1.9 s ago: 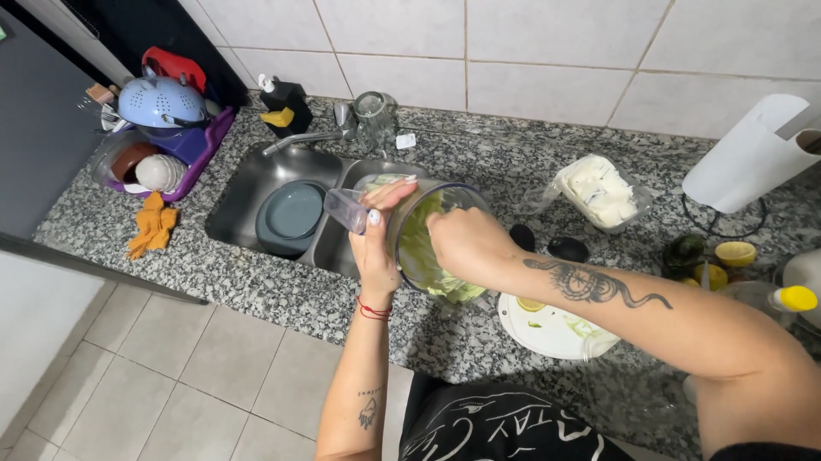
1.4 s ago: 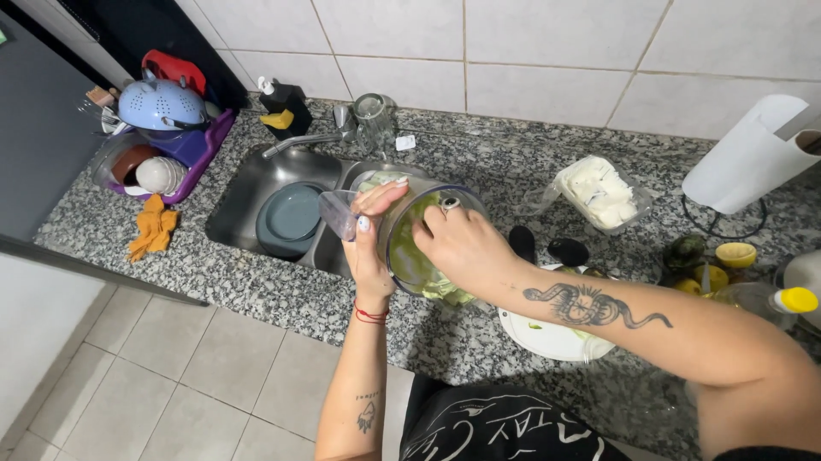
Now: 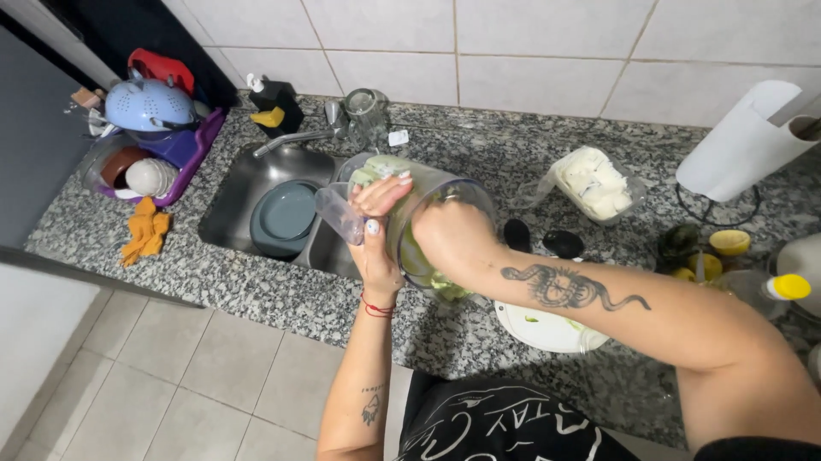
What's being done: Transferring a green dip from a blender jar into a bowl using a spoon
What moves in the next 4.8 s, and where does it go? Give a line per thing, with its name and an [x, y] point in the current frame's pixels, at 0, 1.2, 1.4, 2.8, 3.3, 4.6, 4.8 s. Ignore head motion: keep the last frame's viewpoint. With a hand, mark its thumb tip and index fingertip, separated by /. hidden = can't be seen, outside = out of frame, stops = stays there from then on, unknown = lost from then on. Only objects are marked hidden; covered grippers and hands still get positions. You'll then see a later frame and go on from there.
clear blender jar: [405, 215] [405, 208] [406, 211] [414, 227] [420, 225] [355, 263] [367, 263]
metal spoon: hidden hidden hidden hidden [429, 252] [481, 271] [499, 273]
left hand: [369, 223]/[410, 186] [357, 226]/[390, 184] [356, 221]/[392, 181] [371, 194]/[411, 176] [384, 180]/[421, 176] [287, 248]/[321, 223] [301, 241]/[337, 219]
right hand: [434, 224]/[438, 233] [445, 225]/[441, 217] [433, 216]/[412, 204] [445, 231]/[428, 233] [457, 247]/[438, 250] [513, 294]/[495, 280] [529, 281]/[520, 274]

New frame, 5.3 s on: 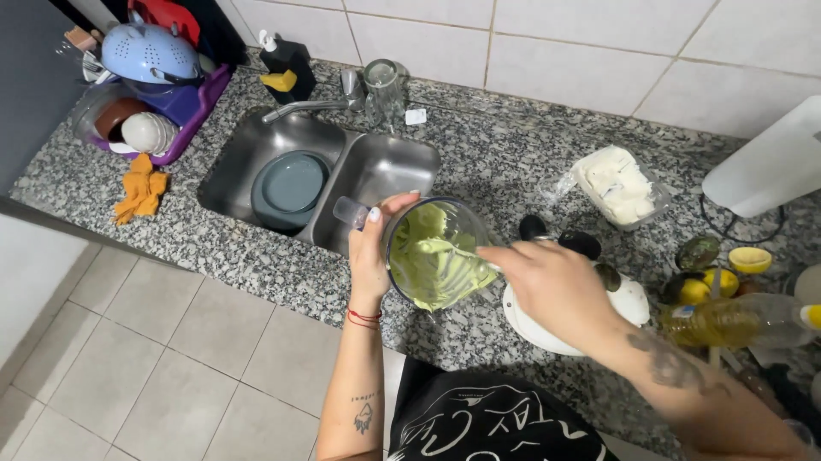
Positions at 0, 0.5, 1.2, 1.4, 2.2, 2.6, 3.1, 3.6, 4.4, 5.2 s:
clear blender jar: [432, 251] [434, 250] [435, 253] [429, 254] [432, 230] [424, 223] [377, 234] [375, 238] [424, 237] [435, 236]
metal spoon: [454, 250] hidden hidden hidden hidden [430, 251] [502, 242] [503, 260] [456, 235] hidden
left hand: [375, 208]/[414, 194] [400, 204]/[440, 192] [405, 206]/[446, 196] [401, 208]/[442, 198] [387, 201]/[426, 183] [370, 194]/[405, 176] [310, 224]/[341, 198] [310, 222]/[343, 196] [362, 209]/[396, 189] [390, 206]/[427, 187]
right hand: [508, 270]/[484, 254] [457, 255]/[449, 257] [451, 248]/[442, 243] [444, 251]/[435, 248] [440, 250]/[431, 236] [477, 254]/[457, 249] [537, 282]/[521, 261] [534, 292]/[521, 276] [514, 264]/[491, 248] [446, 231]/[442, 227]

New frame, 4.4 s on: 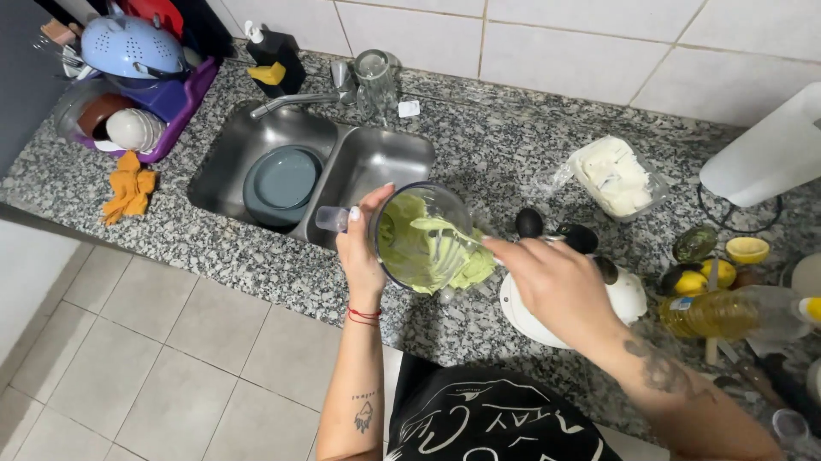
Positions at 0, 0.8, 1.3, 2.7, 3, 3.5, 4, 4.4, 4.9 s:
left hand: [354, 207]/[390, 186] [383, 204]/[421, 184] [382, 200]/[423, 177] [377, 211]/[427, 180] [380, 213]/[430, 180] [373, 216]/[423, 182] [356, 219]/[410, 182] [360, 219]/[412, 186] [372, 220]/[422, 186]
right hand: [511, 261]/[488, 245] [442, 227]/[438, 223] [452, 233]/[447, 233] [462, 225]/[456, 226] [441, 230]/[442, 236] [452, 229]/[450, 233] [451, 237]/[439, 234] [451, 237]/[438, 233] [457, 237]/[448, 231]

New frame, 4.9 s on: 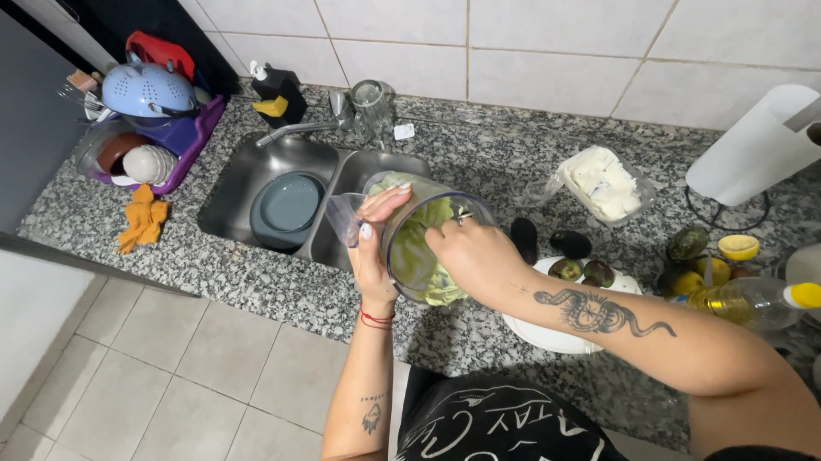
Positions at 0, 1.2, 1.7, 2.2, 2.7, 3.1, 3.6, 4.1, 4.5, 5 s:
clear blender jar: [414, 237] [359, 271] [357, 279] [368, 300] stops
metal spoon: hidden [488, 274] [497, 256] [507, 261] [498, 263] [492, 270] [505, 283] [508, 301] [524, 323] [553, 339]
left hand: [363, 228]/[409, 195] [300, 268]/[325, 240] [298, 274]/[323, 247] [311, 294]/[329, 279] [316, 344]/[321, 332] [346, 353]/[345, 349] [352, 346]/[356, 347] [366, 340]/[364, 332] [348, 346]/[376, 334] [437, 367]/[461, 338]
right hand: [448, 245]/[439, 239] [518, 291]/[501, 274] [534, 279]/[523, 268] [540, 284]/[531, 276] [532, 287]/[523, 277] [525, 292]/[515, 282] [539, 309]/[530, 299] [536, 334]/[530, 323] [548, 368]/[540, 350] [577, 385]/[571, 365]

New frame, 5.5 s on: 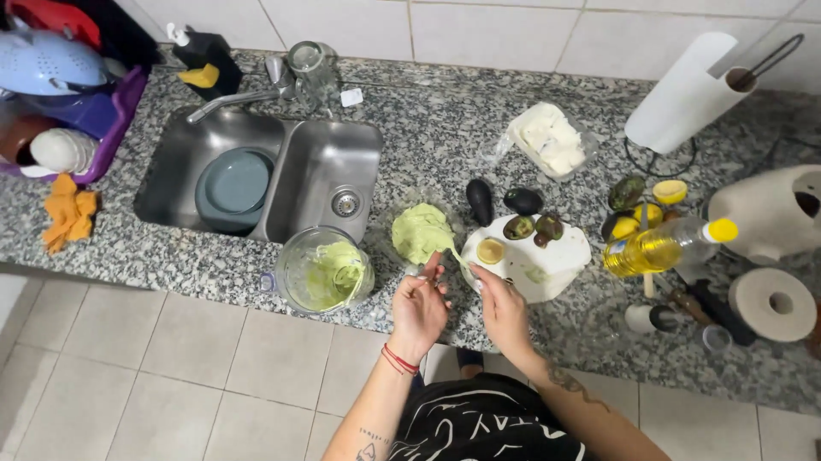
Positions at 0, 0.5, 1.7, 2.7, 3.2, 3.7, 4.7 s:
clear blender jar: [323, 270] [323, 270] [323, 270] [323, 270] [323, 270] [324, 276] [385, 217]
metal spoon: [455, 255] [453, 240] [464, 197] [432, 223] [437, 192] [443, 189] hidden
left hand: [423, 283]/[441, 254] [421, 282]/[431, 251] [159, 289]/[177, 285] unknown
right hand: [485, 284]/[473, 266] [478, 261]/[466, 245] [491, 215]/[494, 213] [436, 269]/[440, 258] [458, 222]/[453, 210] [473, 211]/[464, 200] [396, 196]/[393, 199]

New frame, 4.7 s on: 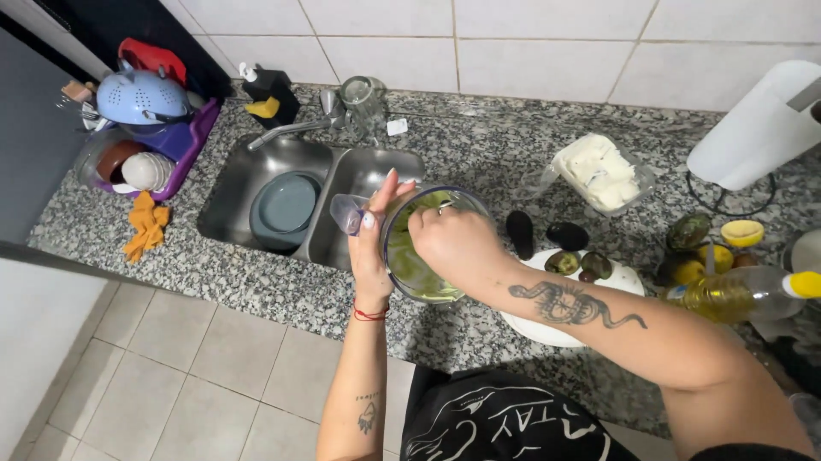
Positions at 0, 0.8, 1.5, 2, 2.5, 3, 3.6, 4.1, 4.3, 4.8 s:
clear blender jar: [418, 243] [416, 228] [415, 227] [409, 227] [405, 226] [409, 223] stops
left hand: [369, 218]/[393, 176] [355, 238]/[359, 181] [342, 242]/[343, 187] [339, 241]/[341, 183] [347, 235]/[353, 177] [350, 238]/[357, 179] [356, 239]/[361, 178] [353, 239]/[360, 179] [352, 239]/[359, 179] [359, 227]/[367, 171]
right hand: [432, 222]/[428, 225] [429, 218]/[434, 227] [412, 228]/[406, 229] [421, 227]/[407, 227] [426, 228]/[408, 225] [434, 234]/[424, 239] [433, 235]/[420, 235] [436, 239]/[422, 232] [443, 245]/[426, 231] [443, 234]/[429, 232]

